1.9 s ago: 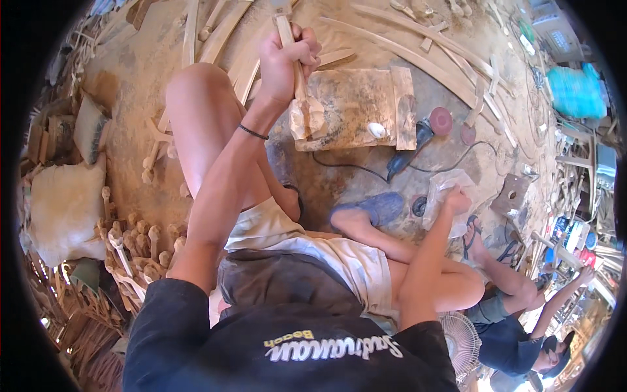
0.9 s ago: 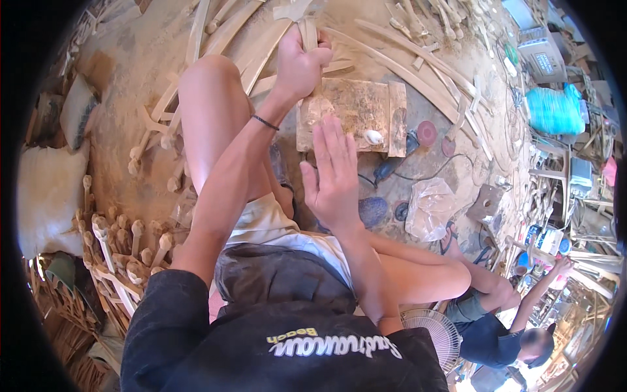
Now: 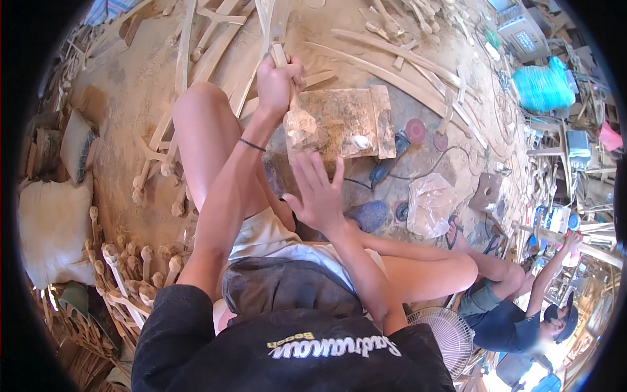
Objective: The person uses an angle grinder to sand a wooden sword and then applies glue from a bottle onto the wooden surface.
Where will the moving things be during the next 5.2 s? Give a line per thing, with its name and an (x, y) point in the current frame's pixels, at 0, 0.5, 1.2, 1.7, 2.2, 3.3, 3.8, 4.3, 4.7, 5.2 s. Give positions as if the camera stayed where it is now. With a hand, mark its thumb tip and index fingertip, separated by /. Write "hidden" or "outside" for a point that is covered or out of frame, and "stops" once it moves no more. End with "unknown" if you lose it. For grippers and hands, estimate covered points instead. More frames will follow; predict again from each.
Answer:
wooden sword with faceted pommel: (278, 53) (284, 53) (277, 50) (276, 50) (269, 56) (299, 38) (306, 37) (293, 45) (289, 53) (292, 53)
left hand: (300, 76)/(287, 67) (303, 80)/(292, 68) (297, 84)/(285, 65) (297, 76)/(280, 64) (267, 60)/(284, 72) (314, 38)/(297, 64) (321, 41)/(309, 60) (312, 46)/(296, 69) (313, 51)/(293, 73) (314, 54)/(298, 74)
right hand: (285, 194)/(292, 160) (293, 190)/(300, 152) (293, 170)/(295, 134) (258, 191)/(272, 147) (388, 180)/(390, 185) (423, 193)/(423, 196) (445, 195)/(448, 201) (326, 136)/(328, 129) (314, 176)/(315, 145) (301, 184)/(316, 149)

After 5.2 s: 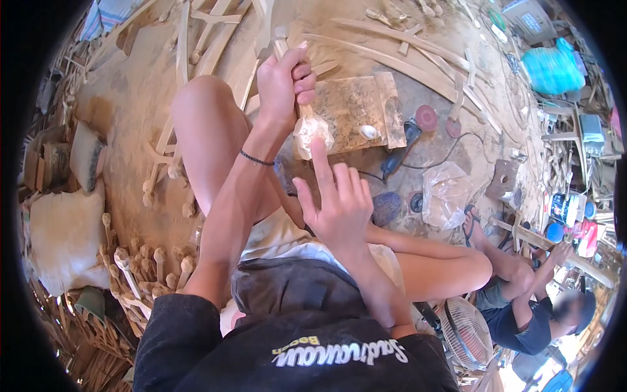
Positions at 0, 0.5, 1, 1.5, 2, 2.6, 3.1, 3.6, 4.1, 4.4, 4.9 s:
wooden sword with faceted pommel: (281, 44) (269, 45) (283, 43) (272, 49) (276, 58) (274, 60) (297, 121) (299, 116) (296, 109) (282, 92) (219, 37)
small white glue bottle: (368, 131) (368, 131) (368, 131) (372, 151) (341, 183) (340, 183) (342, 189) (343, 186) (343, 193) (370, 189) (402, 192)
left hand: (305, 43)/(290, 65) (295, 47)/(278, 66) (310, 48)/(293, 70) (304, 54)/(286, 71) (302, 58)/(290, 68) (302, 51)/(289, 67) (296, 50)/(284, 66) (291, 48)/(277, 72) (283, 45)/(274, 69) (263, 34)/(258, 58) (230, 31)/(227, 54)
right hand: (302, 180)/(314, 143) (303, 181)/(315, 143) (386, 142)/(403, 137) (359, 153)/(361, 145) (320, 184)/(338, 179) (321, 182)/(335, 178) (329, 188)/(338, 183) (329, 183)/(337, 180) (331, 190)/(338, 189) (363, 190)/(366, 187) (403, 193)/(396, 196)

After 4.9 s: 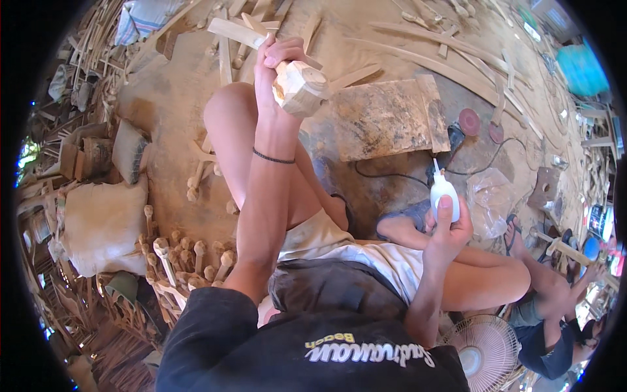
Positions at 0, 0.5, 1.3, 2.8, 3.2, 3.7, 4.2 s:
wooden sword with faceted pommel: (261, 41) (257, 46) (264, 54) (324, 85) (320, 85) (270, 84) (327, 99)
small white glue bottle: (444, 196) (443, 194) (433, 181) (401, 127) stops
left hand: (270, 36)/(269, 57) (264, 41)/(264, 62) (275, 49)/(273, 70) (344, 117)/(343, 108) (363, 147)/(333, 108) (225, 174)/(203, 111) (319, 194)/(295, 104)
right hand: (445, 197)/(438, 200) (450, 193)/(439, 194) (435, 181)/(438, 173) (493, 190)/(492, 195) (470, 195)/(472, 199) (473, 191)/(474, 193) (472, 184)/(475, 190)

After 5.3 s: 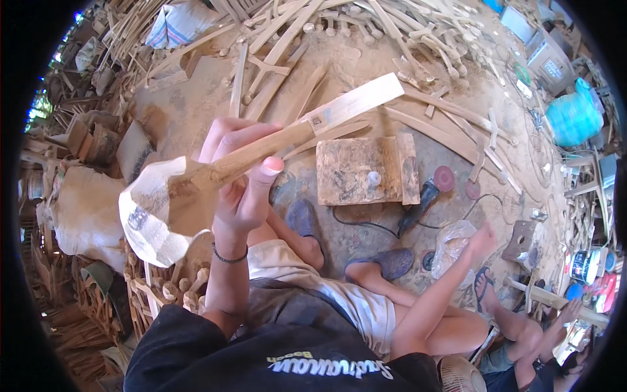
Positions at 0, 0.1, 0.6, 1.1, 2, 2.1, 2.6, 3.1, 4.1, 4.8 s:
wooden sword with faceted pommel: (309, 125) (292, 129) (291, 123) (290, 123) (277, 121) (279, 126) (282, 144) (280, 145) (288, 144) (298, 137)
small white glue bottle: (373, 179) (373, 179) (373, 179) (373, 179) (373, 179) (373, 179) (369, 183) (341, 190) (337, 180) (384, 181)
left hand: (282, 156)/(272, 125) (271, 159)/(260, 134) (274, 157)/(266, 130) (271, 152)/(262, 127) (239, 143)/(242, 128) (247, 148)/(248, 131) (271, 185)/(260, 153) (284, 193)/(275, 160) (288, 201)/(272, 160) (250, 173)/(250, 145)
right hand: (485, 222)/(485, 225) (480, 195)/(483, 190) (316, 139)/(325, 87) (308, 174)/(317, 113) (385, 179)/(395, 173) (382, 185)/(388, 183) (349, 190)/(367, 178) (323, 197)/(347, 185) (325, 187)/(347, 176) (379, 184)/(387, 180)

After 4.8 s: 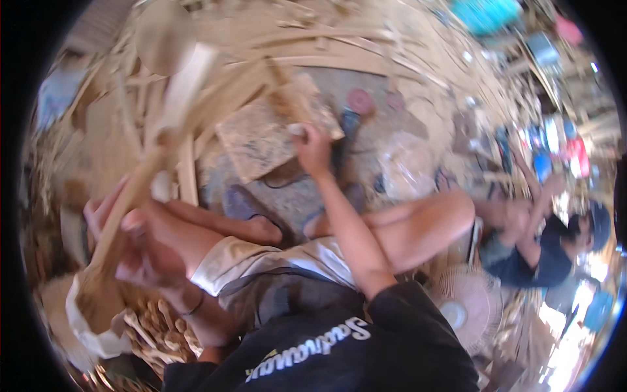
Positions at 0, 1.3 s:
small white glue bottle: (297, 130) (243, 134)
left hand: (134, 213)/(129, 179) (149, 195)/(143, 170)
right hand: (294, 135)/(301, 127) (332, 88)/(335, 73)

